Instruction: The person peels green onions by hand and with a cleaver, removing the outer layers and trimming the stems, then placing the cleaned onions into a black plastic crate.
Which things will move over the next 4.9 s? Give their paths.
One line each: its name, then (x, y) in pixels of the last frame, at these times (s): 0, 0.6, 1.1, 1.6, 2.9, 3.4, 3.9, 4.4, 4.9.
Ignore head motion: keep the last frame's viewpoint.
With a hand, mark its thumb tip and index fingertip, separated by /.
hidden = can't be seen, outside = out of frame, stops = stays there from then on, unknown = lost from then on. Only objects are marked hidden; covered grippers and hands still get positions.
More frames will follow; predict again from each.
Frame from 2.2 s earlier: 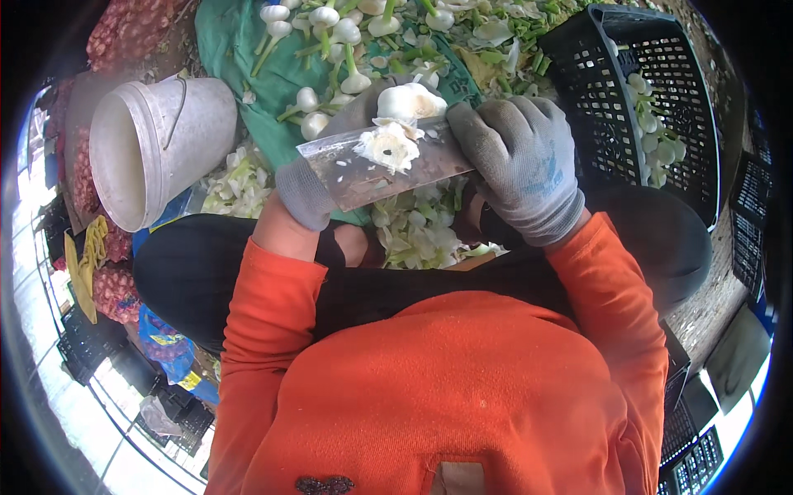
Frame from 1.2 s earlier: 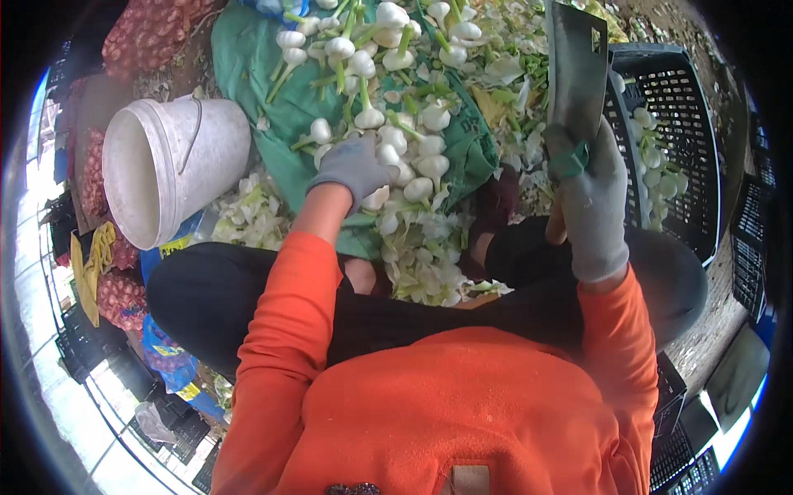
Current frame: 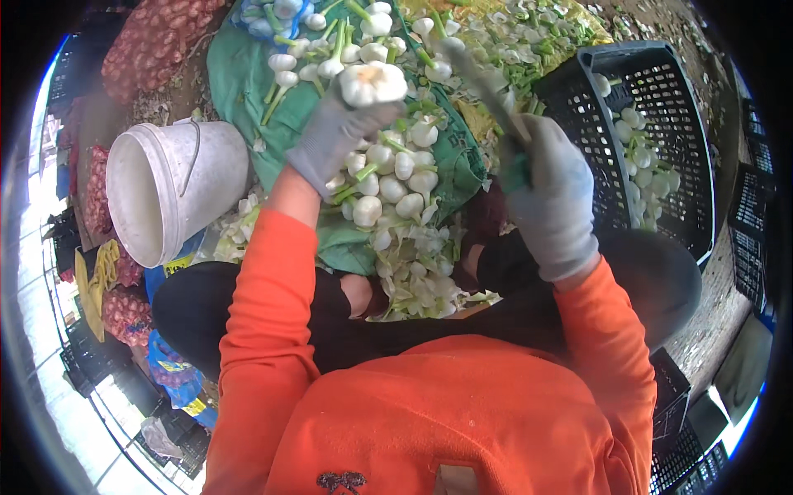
steel cleaver: (481, 89) (383, 224) (396, 248) (399, 238) (401, 248) (412, 225) (504, 95) (517, 98) (508, 97)
white bulb with green stem: (372, 85) (403, 187) (398, 190) (397, 198) (385, 198) (391, 192) (329, 179) (330, 131) (370, 184)
left hand: (397, 102)/(385, 78) (425, 220)/(398, 142) (406, 191)/(409, 151) (422, 255)/(423, 186) (402, 241)/(399, 162) (409, 253)/(416, 180) (356, 233)/(368, 134) (339, 155)/(346, 111) (350, 120)/(326, 111)
right hand: (506, 143)/(515, 122) (463, 216)/(456, 189) (461, 208)/(449, 181) (472, 204)/(458, 180) (465, 210)/(456, 179) (475, 189)/(462, 165) (497, 148)/(511, 129) (503, 150)/(512, 136) (502, 144)/(500, 132)

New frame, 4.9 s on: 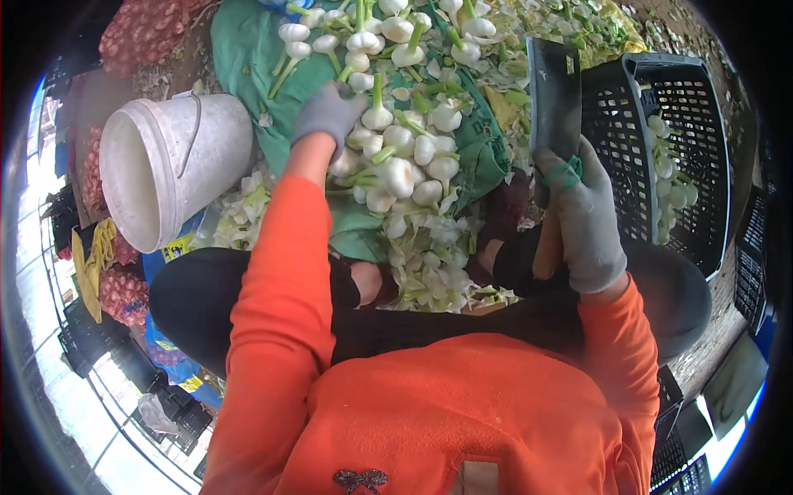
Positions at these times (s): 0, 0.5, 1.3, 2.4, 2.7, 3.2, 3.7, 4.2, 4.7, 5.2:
steel cleaver: (555, 99) (540, 97) (422, 187) (523, 99) (535, 102) (555, 96) (544, 90) (496, 61) (512, 92) (456, 161)
white bulb with green stem: (361, 83) (368, 82) (432, 133) (447, 235) (417, 165) (384, 141) hidden hidden hidden hidden
white bulb with green stem: (408, 54) (408, 54) (408, 54) (408, 54) (408, 54) (408, 54) (413, 50) (451, 90) (521, 130) (464, 149)
left hand: (367, 99)/(340, 87) (376, 92)/(355, 70) (452, 182)/(441, 125) (463, 308)/(470, 203) (464, 220)/(432, 126) (397, 151)/(385, 129) (425, 45)/(406, 34) (489, 96)/(466, 84) (466, 140)/(463, 120) (491, 208)/(477, 132)
right hand: (545, 148)/(541, 133) (534, 146)/(531, 126) (520, 191)/(519, 168) (577, 144)/(578, 117) (533, 173)/(542, 153) (539, 152)/(542, 131) (537, 141)/(528, 129) (535, 121)/(542, 114) (516, 160)/(511, 144) (521, 199)/(522, 162)

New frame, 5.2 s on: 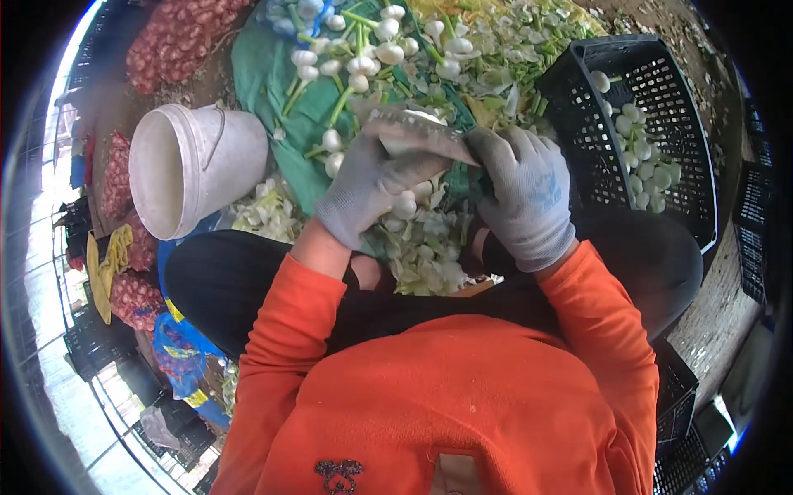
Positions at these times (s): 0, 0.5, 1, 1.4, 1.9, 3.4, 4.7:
steel cleaver: (421, 136) (389, 176) (439, 101) (395, 229) (494, 73) (497, 98) (405, 186)
white bulb with green stem: (421, 121) (408, 142) (405, 187) (401, 169) (374, 152) hidden hidden
white bulb with green stem: hidden hidden hidden hidden hidden (418, 59) (424, 144)
left hand: (450, 166)/(437, 114) (428, 174)/(417, 118) (439, 234)/(442, 171) (431, 202)/(432, 148) (415, 175)/(408, 135) (441, 55)/(428, 36) (432, 189)/(427, 125)
right hand: (481, 164)/(472, 129) (461, 182)/(451, 155) (504, 130)/(496, 105) (465, 191)/(448, 166) (508, 115)/(513, 98) (518, 137)/(524, 119) (471, 174)/(462, 148)

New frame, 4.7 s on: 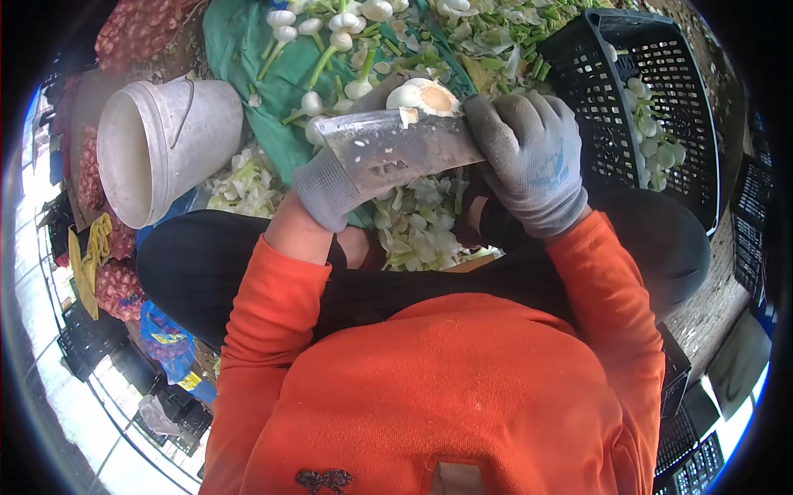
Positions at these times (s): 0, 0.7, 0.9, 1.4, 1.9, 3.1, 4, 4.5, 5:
steel cleaver: (399, 148) (538, 34) (556, 26) (533, 24) (552, 8) (521, 35) (366, 171) (384, 180) (382, 182)
white bulb with green stem: (423, 99) (374, 132) hidden hidden hidden hidden hidden hidden hidden
white bulb with green stem: (341, 41) (341, 41) (341, 41) (335, 43) outside (277, 92) (399, 124) (405, 135) (405, 129)
left hand: (432, 151)/(426, 78) (391, 136)/(365, 116) (371, 95)/(350, 81) (324, 66)/(314, 63) outside (356, 87)/(334, 56) (424, 156)/(406, 82) (420, 183)/(406, 102) (405, 158)/(410, 101)
right hand: (477, 135)/(470, 105) (534, 80)/(534, 71) (549, 70)/(543, 64) (532, 69)/(528, 65) (551, 63)/(542, 58) (530, 105)/(522, 87) (456, 161)/(445, 128) (478, 139)/(457, 103) (465, 148)/(455, 123)

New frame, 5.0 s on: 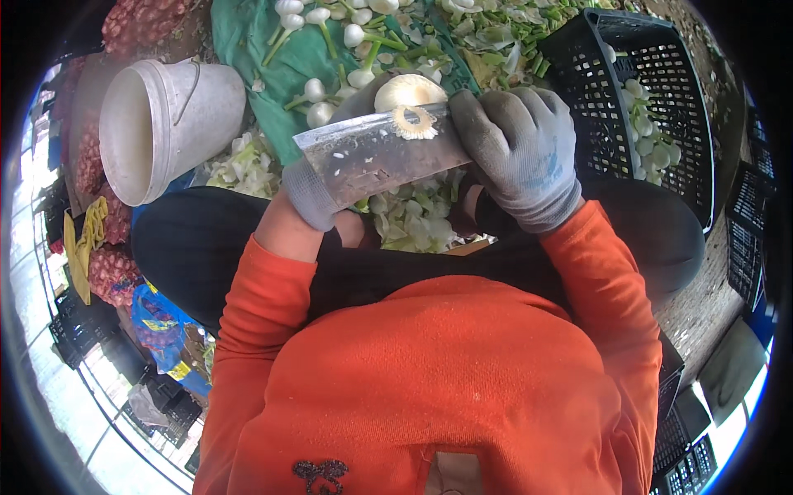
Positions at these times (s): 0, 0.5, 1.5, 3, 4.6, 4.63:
steel cleaver: (384, 155) (515, 36) (480, 42) (496, 30) (373, 115) (372, 116)
white bulb with green stem: (410, 95) (384, 91) (297, 30) hidden hidden hidden
white bulb with green stem: (353, 35) (353, 35) (353, 35) outside (404, 80) (405, 81)
left hand: (407, 133)/(414, 82) (434, 114)/(398, 62) (318, 23)/(313, 22) (377, 15)/outside (419, 122)/(416, 74) (420, 123)/(420, 76)
right hand: (465, 128)/(455, 101) (508, 77)/(513, 64) (487, 86)/(491, 64) (510, 81)/(524, 52) (454, 129)/(448, 99) (454, 129)/(448, 98)

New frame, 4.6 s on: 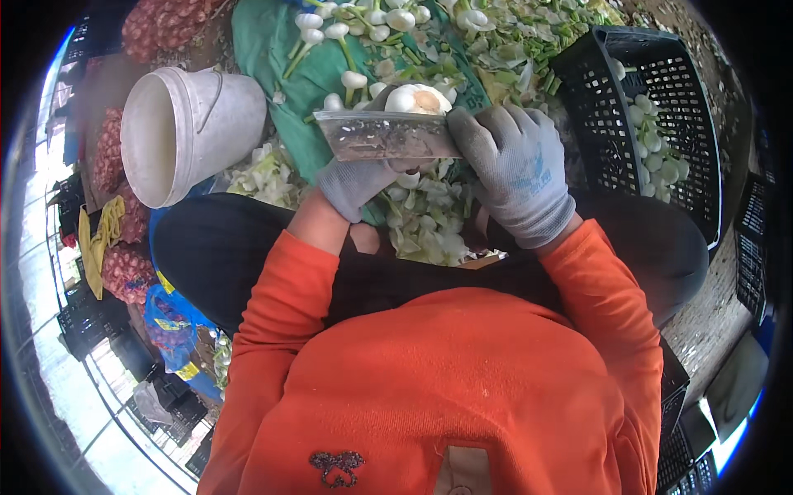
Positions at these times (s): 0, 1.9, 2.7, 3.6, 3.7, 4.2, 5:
steel cleaver: (387, 135) (403, 205) (521, 51) (503, 58) (504, 56) (413, 89) (450, 143)
white bulb with green stem: (418, 101) (415, 139) (385, 103) hidden hidden hidden hidden
white bulb with green stem: (312, 36) (312, 36) (312, 36) (328, 38) (329, 34) (450, 54) (398, 102)
left hand: (432, 141)/(432, 96) (402, 144)/(441, 117) (403, 112)/(392, 112) (345, 42)/(324, 43) (348, 40)/(328, 41) (452, 102)/(440, 49) (429, 161)/(433, 100)
right hand: (464, 148)/(458, 119) (473, 166)/(458, 138) (527, 97)/(539, 81) (506, 96)/(508, 83) (506, 95)/(508, 83) (497, 109)/(494, 81) (506, 126)/(493, 88)

